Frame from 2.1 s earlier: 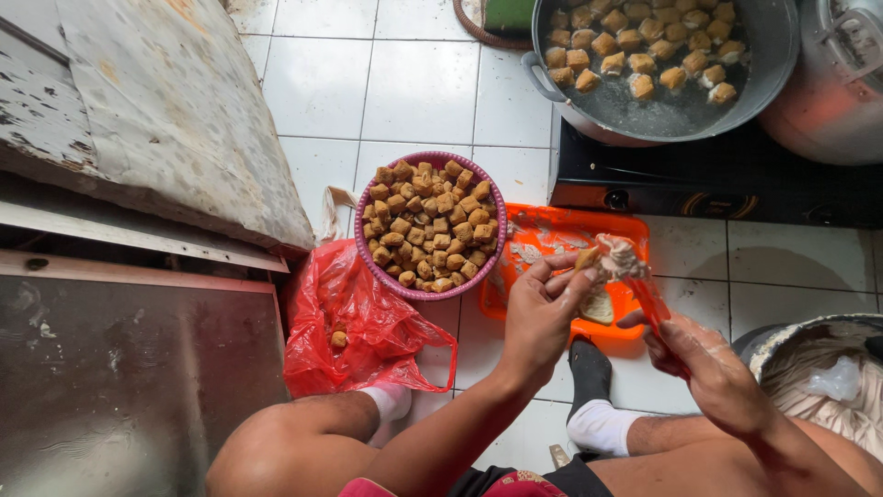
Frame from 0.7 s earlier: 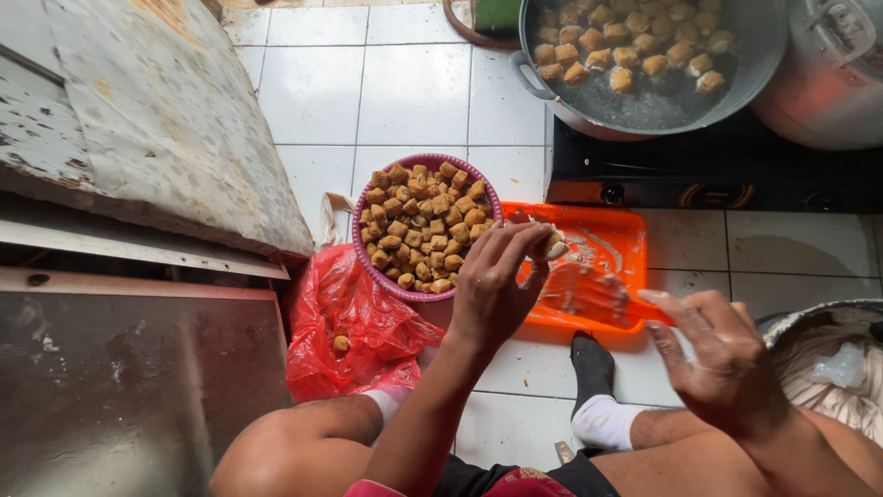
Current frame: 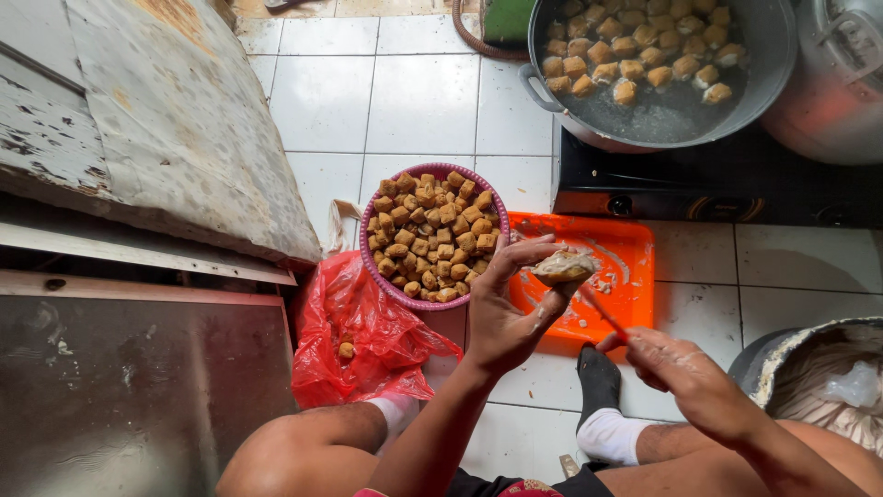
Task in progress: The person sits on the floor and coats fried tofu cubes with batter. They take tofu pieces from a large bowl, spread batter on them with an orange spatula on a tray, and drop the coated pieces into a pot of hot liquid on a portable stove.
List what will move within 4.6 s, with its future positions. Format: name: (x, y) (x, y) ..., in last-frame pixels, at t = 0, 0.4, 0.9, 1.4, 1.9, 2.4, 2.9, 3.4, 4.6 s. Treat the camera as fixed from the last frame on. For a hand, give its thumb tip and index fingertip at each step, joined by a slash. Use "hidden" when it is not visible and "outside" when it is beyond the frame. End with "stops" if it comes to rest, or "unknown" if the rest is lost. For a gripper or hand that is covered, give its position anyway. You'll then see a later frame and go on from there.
orange plastic spatula: (602, 311) (706, 267) (747, 255) (729, 248) (610, 275) (554, 288) (549, 268) (609, 223) (668, 285)
fried tofu cube: (561, 268) (534, 250) (603, 119) hidden hidden hidden hidden hidden hidden
left hand: (565, 289)/(556, 247) (534, 260)/(533, 249) (578, 167)/(574, 154) (470, 256)/(468, 242) (453, 299)/(438, 272) (453, 312)/(440, 282) (453, 316)/(441, 287) (447, 289)/(437, 270) (613, 310)/(627, 325)
right hand: (637, 346)/(611, 352) (722, 309)/(674, 307) (759, 295)/(700, 289) (739, 294)/(707, 285) (620, 301)/(620, 305) (556, 298)/(549, 303) (548, 281)/(541, 283) (615, 243)/(613, 249) (644, 336)/(643, 318)

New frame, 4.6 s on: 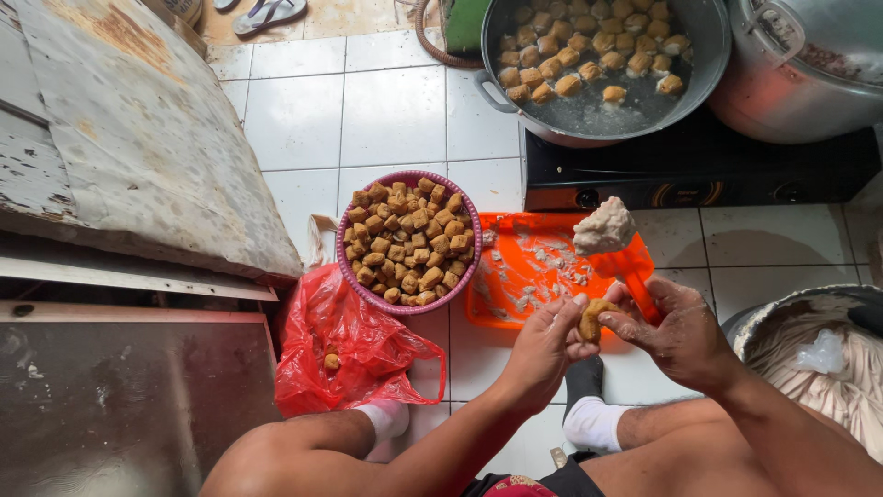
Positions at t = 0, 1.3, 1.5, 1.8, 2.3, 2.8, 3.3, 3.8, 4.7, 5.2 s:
orange plastic spatula: (628, 269) (603, 254) (602, 257) (621, 255) (619, 260) (565, 281) (581, 305) (703, 244) (695, 261) (686, 264)
fried tofu cube: (595, 319) (546, 251) (548, 263) (565, 265) (489, 241) (516, 270) (509, 276) (521, 296) hidden hidden
left hand: (579, 298)/(594, 311) (537, 271)/(531, 253) (550, 284)/(543, 243) (562, 297)/(551, 241) (488, 252)/(483, 233) (519, 288)/(511, 252) (531, 293)/(512, 251) (529, 284)/(531, 283) (428, 302)/(424, 289) (386, 272)/(373, 266)
right hand: (610, 320)/(609, 303) (623, 291)/(602, 292) (630, 285)/(618, 263) (647, 283)/(644, 248) (642, 285)/(638, 258) (599, 312)/(580, 295) (615, 325)/(593, 363) (715, 269)/(686, 305) (712, 290)/(682, 321) (705, 292)/(669, 315)

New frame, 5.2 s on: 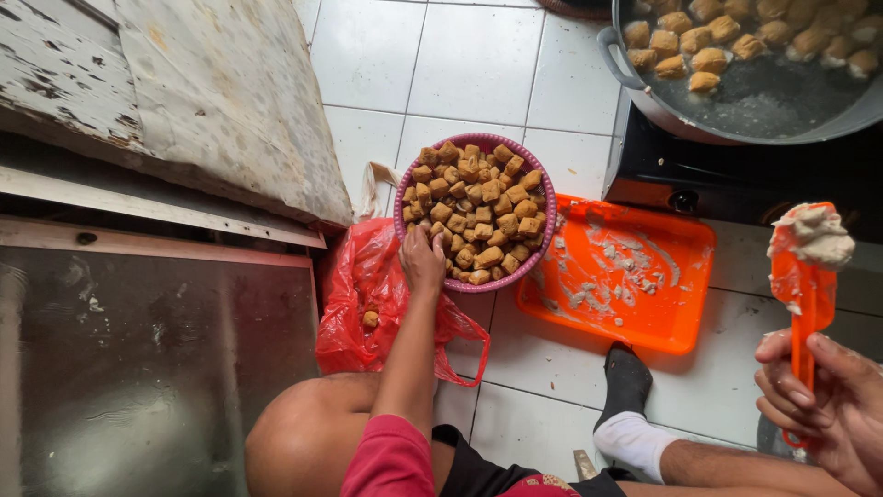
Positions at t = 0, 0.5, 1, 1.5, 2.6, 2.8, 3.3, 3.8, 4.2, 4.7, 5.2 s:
orange plastic spatula: (806, 301) (728, 270) (758, 261) (705, 288) (719, 286) (714, 288) (671, 295) (744, 280) (806, 266) (783, 279) (643, 283)
fried tofu cube: hidden (677, 310) (689, 323) (629, 276) (651, 275) (638, 271) (629, 255) (610, 246) (607, 252) hidden hidden
left hand: (439, 232)/(427, 223) (680, 321)/(658, 311) (678, 315)/(687, 314) (628, 270)/(628, 275) (651, 304)/(638, 254) (649, 291)/(643, 254) (618, 266)/(621, 245) (612, 265)/(614, 251) (610, 247)/(610, 248) (511, 220)/(492, 193) (484, 276)/(471, 247)
right hand: (821, 338)/(764, 352) (676, 352)/(691, 331) (712, 332)/(715, 324) (716, 321)/(681, 330) (747, 325)/(754, 288) (746, 326)/(751, 290) (710, 340)/(713, 302) (712, 337)/(679, 318) (807, 320)/(769, 291) (787, 328)/(746, 312) (675, 297)/(669, 287)

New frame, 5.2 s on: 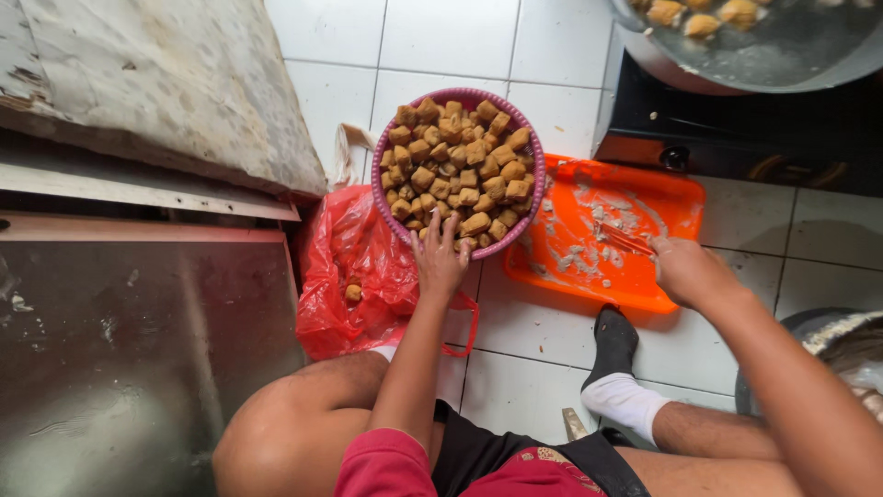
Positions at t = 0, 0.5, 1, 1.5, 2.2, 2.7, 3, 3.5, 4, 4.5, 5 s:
orange plastic spatula: (628, 243) (598, 243) (550, 224) (549, 215) (580, 233) (553, 215) (550, 213) (587, 172) (741, 197) (720, 230) (718, 225)
fried tofu cube: hidden hidden (430, 240) (430, 240) (430, 240) (430, 240) (430, 240) (431, 237) (653, 250) (713, 306) (673, 299)
left hand: (466, 241)/(452, 211) (466, 254)/(455, 241) (460, 265)/(450, 256) (457, 270)/(449, 260) (456, 257)/(448, 241) (454, 268)/(448, 251) (454, 271)/(447, 254) (444, 243)/(442, 234) (612, 228)/(631, 213) (673, 280)/(681, 262) (641, 259)/(644, 258)
right hand: (659, 256)/(654, 246) (615, 254)/(614, 239) (548, 234)/(548, 236) (551, 218)/(541, 219) (576, 239)/(567, 240) (550, 222)/(541, 225) (547, 219)/(539, 225) (594, 187)/(594, 199) (698, 268)/(700, 259) (678, 295)/(687, 277) (690, 292)/(697, 268)

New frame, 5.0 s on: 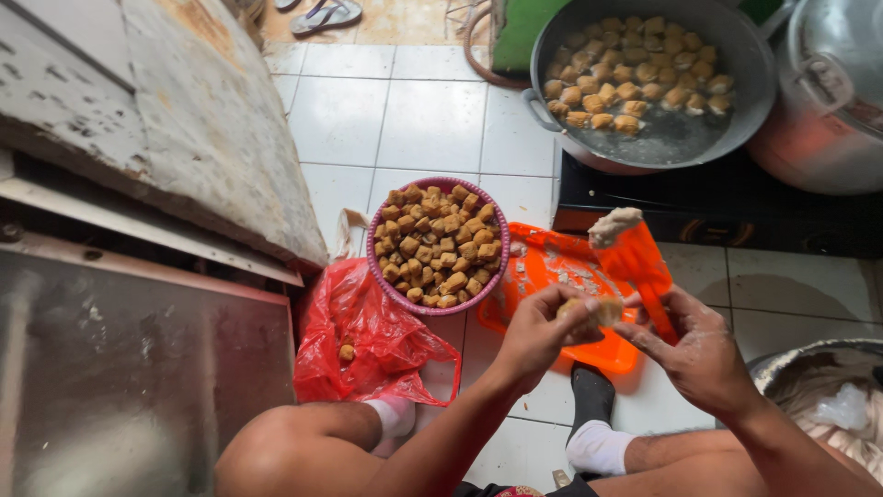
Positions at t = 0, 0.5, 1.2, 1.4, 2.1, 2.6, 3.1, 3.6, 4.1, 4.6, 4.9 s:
orange plastic spatula: (642, 273) (608, 290) (626, 290) (639, 277) (606, 306) (641, 275) (734, 260) (807, 346) outside (796, 457) (820, 424)
fried tofu cube: (590, 312) (547, 289) (542, 286) (555, 290) (540, 289) (528, 285) (572, 257) hidden hidden hidden hidden
left hand: (585, 302)/(590, 303) (559, 284)/(559, 255) (552, 288)/(546, 242) (556, 294)/(552, 246) (557, 303)/(545, 274) (548, 304)/(529, 279) (582, 261)/(578, 257) (506, 253)/(499, 233) (430, 313)/(422, 295) (431, 325)/(425, 310) (428, 331)/(422, 315)
right hand: (631, 329)/(634, 310) (632, 321)/(615, 307) (652, 319)/(653, 286) (657, 310)/(656, 277) (629, 336)/(621, 311) (662, 312)/(661, 289) (728, 297)/(702, 282) (808, 313)/(778, 295) (865, 447)/(857, 436) (796, 478)/(803, 471) (817, 445)/(830, 436)

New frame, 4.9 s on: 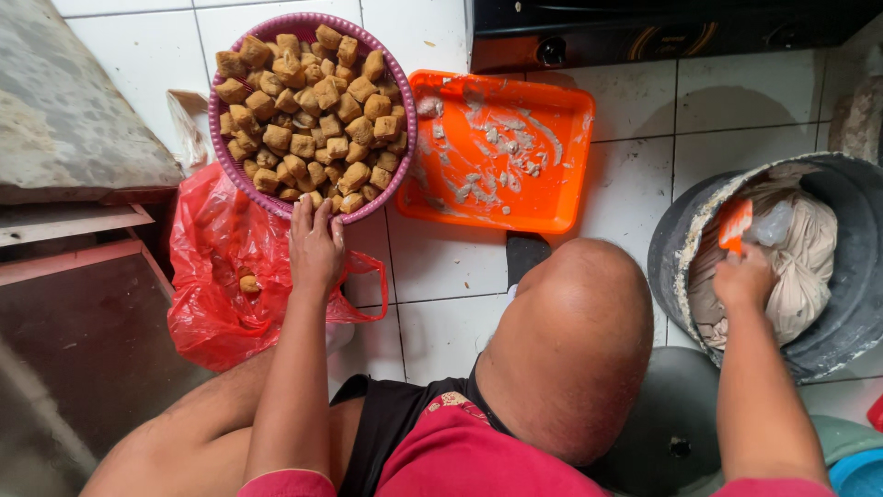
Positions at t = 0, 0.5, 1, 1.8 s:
orange plastic spatula: (734, 228) (744, 214) (755, 199) (695, 175)
left hand: (337, 220)/(326, 201) (328, 233)/(316, 210) (334, 254)/(309, 216) (349, 245)/(326, 205)
right hand: (728, 247)/(740, 237) (720, 208)/(706, 196) (763, 179)/(743, 156) (683, 202)/(686, 183)

